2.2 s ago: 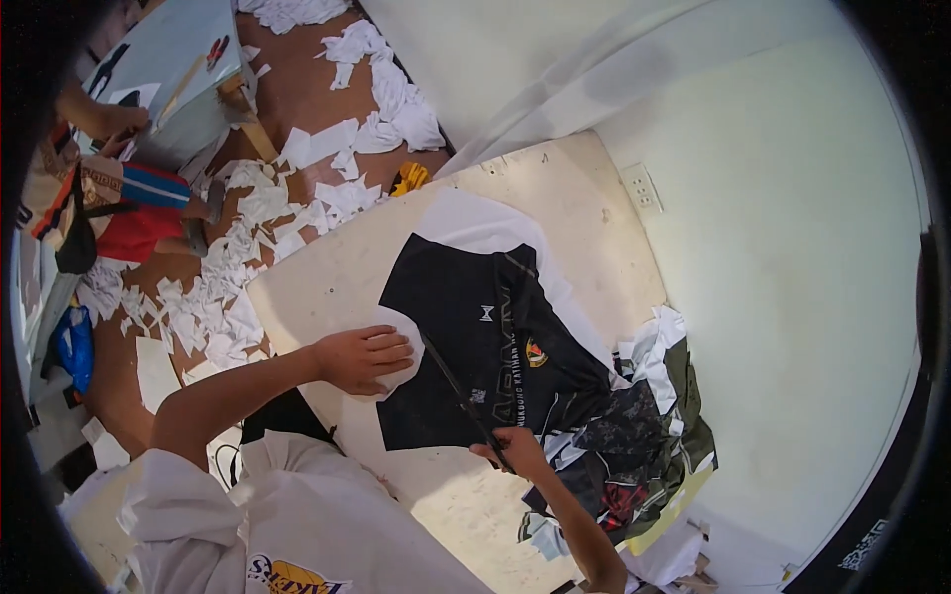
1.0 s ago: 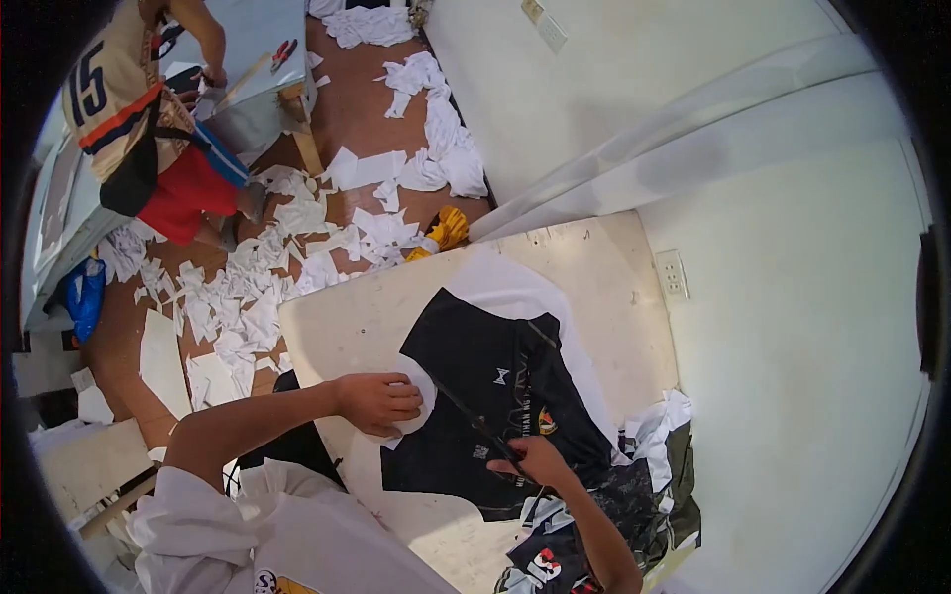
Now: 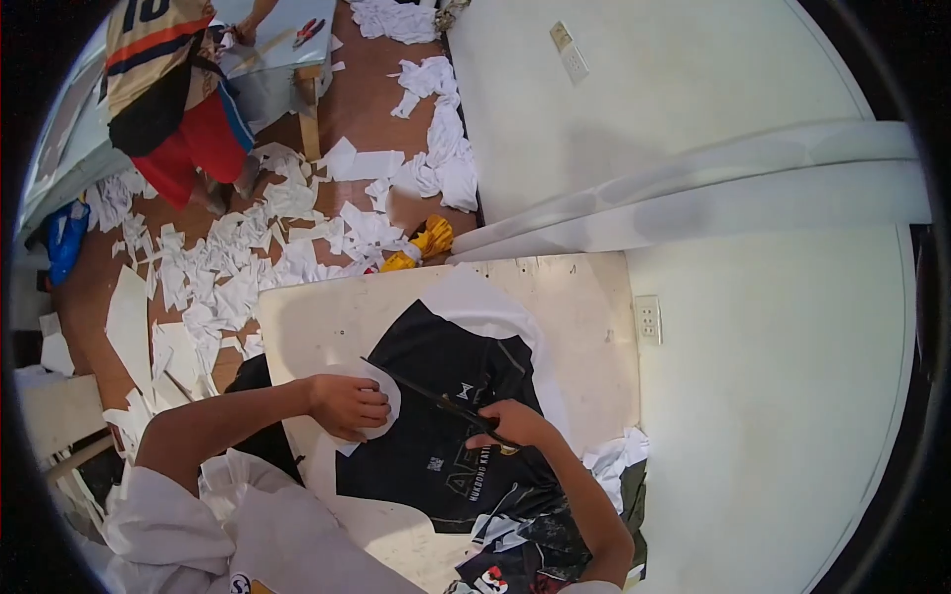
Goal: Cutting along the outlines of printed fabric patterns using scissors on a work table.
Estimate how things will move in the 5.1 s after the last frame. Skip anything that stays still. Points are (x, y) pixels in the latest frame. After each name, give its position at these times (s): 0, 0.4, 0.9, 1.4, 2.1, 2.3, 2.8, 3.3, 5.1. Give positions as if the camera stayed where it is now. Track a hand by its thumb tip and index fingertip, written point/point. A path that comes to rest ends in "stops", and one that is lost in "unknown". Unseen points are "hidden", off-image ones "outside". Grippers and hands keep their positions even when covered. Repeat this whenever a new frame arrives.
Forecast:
large black tailor's scissors: (446, 404) (438, 426) (383, 474) (392, 509) (538, 477) (478, 492) (320, 532) (294, 498) (332, 492)
black ARMY printed fabric panel: (449, 419) (454, 423) (442, 454) (415, 474) (517, 410) (525, 415) (507, 439) (500, 447) (503, 438)
left hand: (365, 440)/(380, 420) (353, 408)/(361, 392) (326, 449)/(353, 435) (372, 422)/(420, 407) (442, 377)/(488, 363) (356, 405)/(393, 390) (300, 438)/(333, 437) (309, 465)/(343, 468) (308, 466)/(342, 466)
right hand: (467, 448)/(496, 433) (441, 474)/(470, 470) (358, 512)/(384, 511) (348, 531)/(369, 537) (492, 490)/(497, 504) (443, 509)/(450, 520) (286, 531)/(279, 531) (251, 502)/(247, 506) (297, 496)/(285, 511)

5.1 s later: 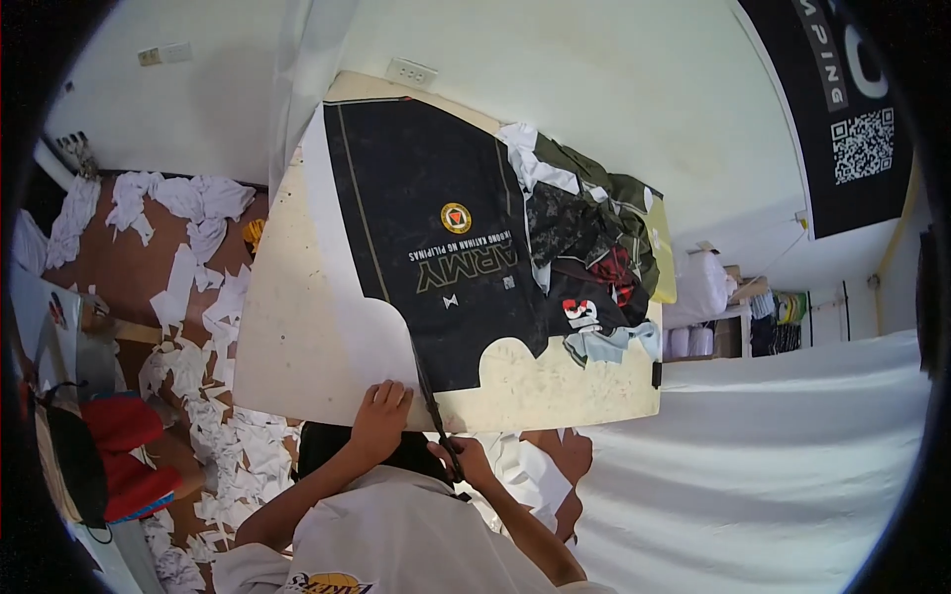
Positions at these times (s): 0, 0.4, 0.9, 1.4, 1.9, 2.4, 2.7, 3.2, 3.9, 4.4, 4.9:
large black tailor's scissors: (434, 411) (440, 397) (450, 374) (455, 341) (446, 314) (436, 301) (452, 318) (438, 380) (492, 294) (496, 380) (436, 430)
black ARMY printed fabric panel: (434, 238) (435, 237) (437, 236) (433, 231) (426, 225) (423, 225) (426, 220) (431, 241) (425, 242) (437, 272) (436, 280)
left hand: (402, 423)/(408, 391) (401, 419)/(407, 392) (400, 425)/(404, 393) (398, 421)/(404, 394) (400, 419)/(403, 394) (398, 420)/(404, 394) (387, 386)/(381, 355) (385, 397)/(374, 353) (385, 404)/(373, 361) (383, 439)/(381, 401) (385, 428)/(392, 398)
right hand: (428, 445)/(443, 463) (439, 430)/(454, 443) (456, 406)/(475, 416) (473, 369)/(493, 374) (474, 337)/(496, 334) (468, 321)/(486, 312) (479, 339)/(500, 337) (450, 415)/(461, 423) (491, 340)/(509, 332) (481, 420)/(500, 414) (441, 472)/(455, 475)

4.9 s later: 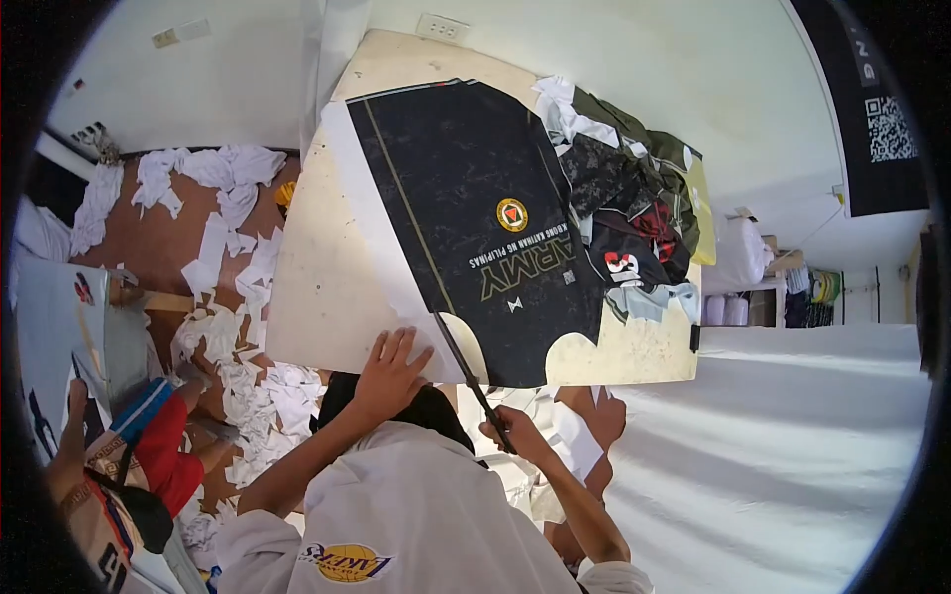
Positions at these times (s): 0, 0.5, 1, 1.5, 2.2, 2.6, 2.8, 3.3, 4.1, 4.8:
large black tailor's scissors: (474, 383) (456, 356) (454, 351) (445, 339) (428, 308) (412, 281) (404, 269) (391, 233) (374, 179) (362, 152)
right hand: (478, 427)/(491, 430) (457, 395)/(473, 404) (457, 390)/(470, 401) (448, 379)/(465, 395) (426, 333)/(444, 353) (404, 300)/(427, 331) (391, 287)/(418, 315) (374, 245)/(407, 273) (356, 193)/(387, 218) (342, 165)/(369, 192)

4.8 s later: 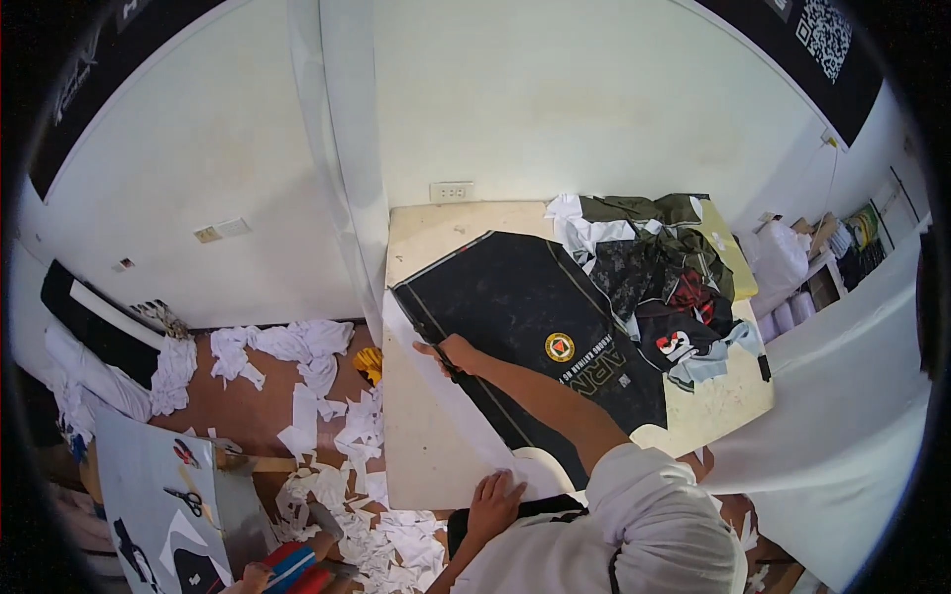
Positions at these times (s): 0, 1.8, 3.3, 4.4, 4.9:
large black tailor's scissors: (426, 333) (733, 400) (723, 396) stops
left hand: (516, 500)/(523, 484) (516, 480)/(519, 480) (509, 521)/(518, 517) (572, 543)/(564, 535) (576, 569)/(568, 559)
right hand: (413, 344)/(442, 360) (679, 427)/(683, 433) outside (622, 574)/(598, 590) (654, 533)/(628, 551)

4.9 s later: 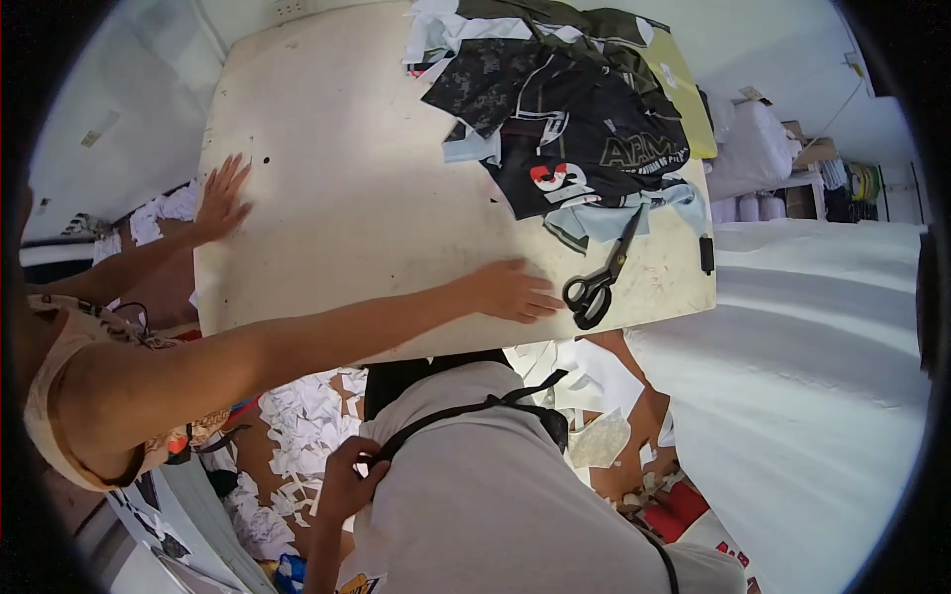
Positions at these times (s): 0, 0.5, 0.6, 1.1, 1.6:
left hand: (388, 467)/(381, 452) (498, 266)/(507, 273) (462, 253)/(476, 266) (268, 388)/(271, 360) (286, 337)/(280, 319)
right hand: (525, 427)/(494, 441) (567, 363)/(525, 373) (563, 356)/(523, 365) (532, 285)/(503, 315) (556, 251)/(550, 227)

